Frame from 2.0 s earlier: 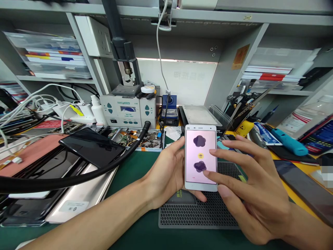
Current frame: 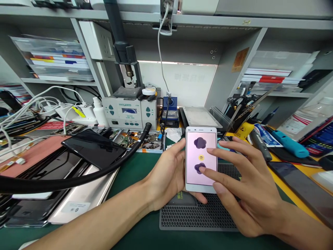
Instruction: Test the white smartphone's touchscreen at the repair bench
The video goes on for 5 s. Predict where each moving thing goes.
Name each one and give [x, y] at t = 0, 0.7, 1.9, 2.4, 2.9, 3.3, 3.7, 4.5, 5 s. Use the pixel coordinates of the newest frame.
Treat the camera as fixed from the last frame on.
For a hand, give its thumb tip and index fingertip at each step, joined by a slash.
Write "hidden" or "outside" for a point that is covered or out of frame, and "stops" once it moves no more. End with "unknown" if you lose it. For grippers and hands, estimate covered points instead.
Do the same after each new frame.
right hand: [221, 183]/[205, 174] [222, 184]/[205, 174] [222, 184]/[206, 174] [221, 184]/[205, 174] [243, 178]/[224, 174] [238, 180]/[222, 179] [234, 183]/[215, 178] [230, 178]/[212, 162] [240, 182]/[221, 169]

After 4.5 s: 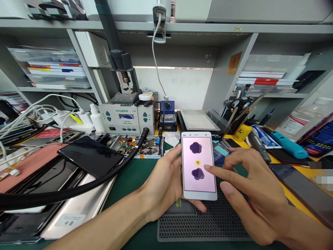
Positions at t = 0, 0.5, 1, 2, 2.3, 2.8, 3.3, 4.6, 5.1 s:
right hand: [229, 184]/[210, 168] [238, 188]/[218, 175] [232, 184]/[212, 171] [234, 179]/[214, 168] [230, 178]/[212, 168] [239, 177]/[219, 167] [236, 176]/[217, 169] [238, 185]/[221, 180] [232, 179]/[215, 169]

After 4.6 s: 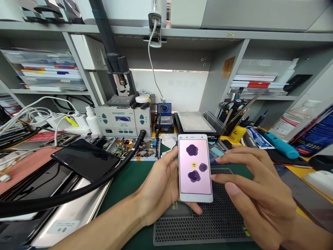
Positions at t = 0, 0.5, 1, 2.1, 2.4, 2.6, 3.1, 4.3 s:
right hand: [232, 186]/[216, 182] [227, 180]/[210, 171] [235, 179]/[216, 173] [228, 176]/[210, 166] [232, 176]/[214, 165] [233, 174]/[215, 162] [232, 167]/[217, 156] [229, 174]/[219, 152]

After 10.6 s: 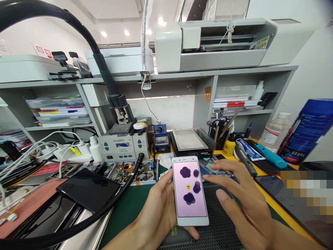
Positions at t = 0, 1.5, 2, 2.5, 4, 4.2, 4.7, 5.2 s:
white smartphone: [189, 190] [189, 190] [189, 190] [189, 189] [192, 192] [193, 193] [194, 194] [195, 195]
left hand: [174, 167]/[198, 172] [174, 167]/[199, 171] [176, 169]/[198, 171] [174, 167]/[199, 171] [169, 170]/[202, 174] [168, 170]/[202, 174] [171, 171]/[203, 173] [171, 173]/[206, 176]
right hand: [223, 194]/[208, 180] [219, 195]/[203, 178] [220, 194]/[204, 178] [223, 193]/[209, 186] [212, 209]/[197, 195] [208, 212]/[191, 195] [208, 214]/[192, 194] [213, 212]/[197, 202]

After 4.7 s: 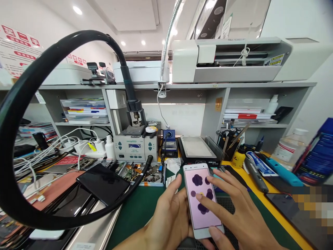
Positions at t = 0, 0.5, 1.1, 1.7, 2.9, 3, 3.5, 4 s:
right hand: [215, 221]/[201, 199] [220, 220]/[205, 207] [218, 219]/[202, 204] [218, 218]/[201, 200] [214, 226]/[196, 203] [212, 225]/[195, 202] [223, 225]/[205, 215] [226, 224]/[208, 215]

